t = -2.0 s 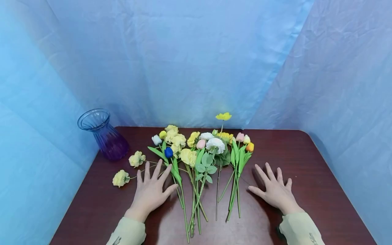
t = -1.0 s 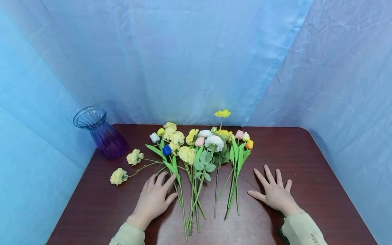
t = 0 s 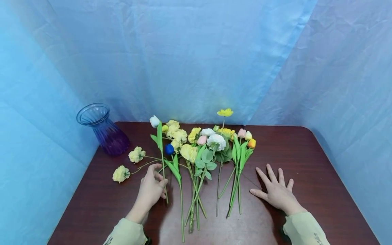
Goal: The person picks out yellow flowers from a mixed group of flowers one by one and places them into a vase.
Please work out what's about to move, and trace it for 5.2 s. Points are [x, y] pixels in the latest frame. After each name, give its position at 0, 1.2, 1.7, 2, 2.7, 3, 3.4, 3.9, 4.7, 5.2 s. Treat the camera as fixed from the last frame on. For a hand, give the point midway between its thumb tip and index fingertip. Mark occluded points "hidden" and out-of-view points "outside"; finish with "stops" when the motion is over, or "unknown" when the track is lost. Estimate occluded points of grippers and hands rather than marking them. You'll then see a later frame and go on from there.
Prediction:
white tulip: [162, 154] [209, 168] [210, 168] [210, 168] [230, 159] [271, 157] [284, 165] [288, 168] stops
left hand: [167, 172] [208, 192] [179, 183] [169, 185] [170, 188] [170, 190] [170, 190] [170, 189] [180, 192] [175, 194]
right hand: [254, 179] [252, 179] [241, 173] [217, 182] [229, 177] [269, 171] [285, 178] [291, 181] [265, 177] [252, 181]

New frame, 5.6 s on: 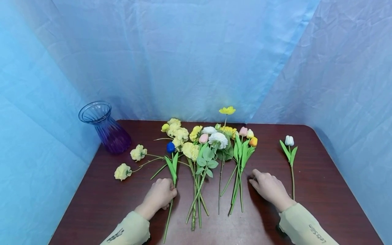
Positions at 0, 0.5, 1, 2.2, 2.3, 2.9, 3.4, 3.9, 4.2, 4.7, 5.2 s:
blue tulip: [175, 183] [172, 183] [158, 173] [117, 164] [117, 169] [113, 175] stops
white rose stem with leaves: [208, 162] [208, 162] [208, 162] [208, 162] [208, 162] [208, 162] [208, 162] [208, 162] [208, 162] [206, 160] [200, 150]
left hand: [174, 192] [170, 192] [157, 182] [113, 173] [114, 175] [138, 166] [177, 191] [186, 193] [195, 201] [193, 200] [189, 190]

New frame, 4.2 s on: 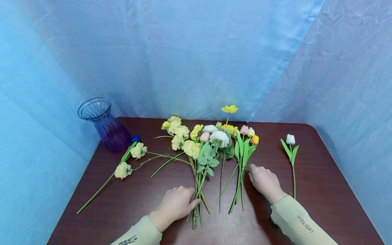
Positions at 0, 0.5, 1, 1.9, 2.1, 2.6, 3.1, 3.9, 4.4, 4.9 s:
white rose stem with leaves: [209, 161] [208, 160] [201, 149] [160, 129] [148, 127] [132, 132] [122, 144] [127, 151] stops
yellow carnation: [197, 131] [197, 131] [197, 131] [197, 131] [197, 131] [198, 132] [210, 134] [215, 130] [210, 132] [206, 134]
left hand: [196, 201] [194, 199] [191, 190] [153, 172] [142, 171] [120, 174] [105, 183] [110, 177] [150, 171] [161, 175]
right hand: [252, 174] [253, 175] [253, 174] [256, 173] [257, 173] [260, 172] [264, 170] [271, 169] [260, 176] [247, 188]

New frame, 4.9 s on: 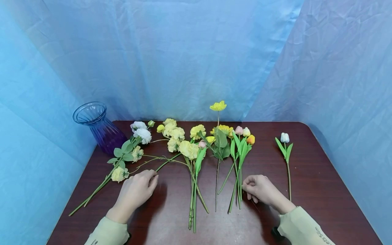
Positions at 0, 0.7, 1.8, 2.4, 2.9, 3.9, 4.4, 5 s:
yellow carnation: [202, 135] [204, 134] [204, 133] [208, 135] [203, 138] [191, 143] [175, 131] [173, 110]
pink tulip: [239, 161] [239, 161] [249, 161] stops
left hand: [158, 177] [178, 178] [227, 174] [218, 168] [194, 162] [164, 158] [145, 144] [134, 117]
right hand: [243, 187] [239, 180] [258, 181] [252, 180] [254, 179] [252, 182] stops

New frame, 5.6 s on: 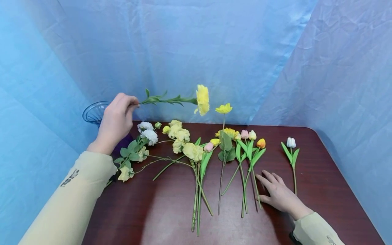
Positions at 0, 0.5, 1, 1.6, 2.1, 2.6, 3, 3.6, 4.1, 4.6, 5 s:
yellow carnation: [174, 101] [114, 73] [94, 93] [99, 95] [112, 91] stops
pink tulip: [251, 165] [251, 165] [251, 165] [251, 165] [251, 166] [255, 156] [271, 150] [289, 158] [291, 163] [286, 166] [276, 164]
left hand: [138, 103] [106, 98] [97, 115] [96, 118] [118, 132] [165, 163] [179, 188] [182, 196] [181, 199] [181, 199] [190, 181]
right hand: [257, 186] [257, 186] [258, 184] [256, 178] [253, 183] [259, 179] [274, 173] [290, 179] [291, 185] [291, 185] [277, 176]

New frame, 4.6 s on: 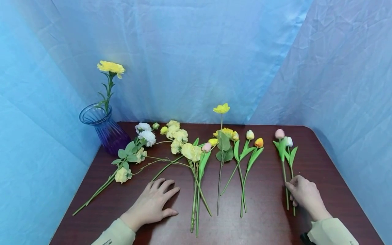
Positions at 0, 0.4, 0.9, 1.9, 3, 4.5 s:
pink tulip: [284, 165] [274, 163] stops
pale yellow ruffled flower: [192, 153] [192, 153] [192, 153] [197, 152] [163, 106] [110, 108]
left hand: [180, 199] [188, 181] [191, 174] [192, 173] [137, 114] [101, 118]
right hand: [289, 184] [275, 175] [256, 183] [253, 186] unknown

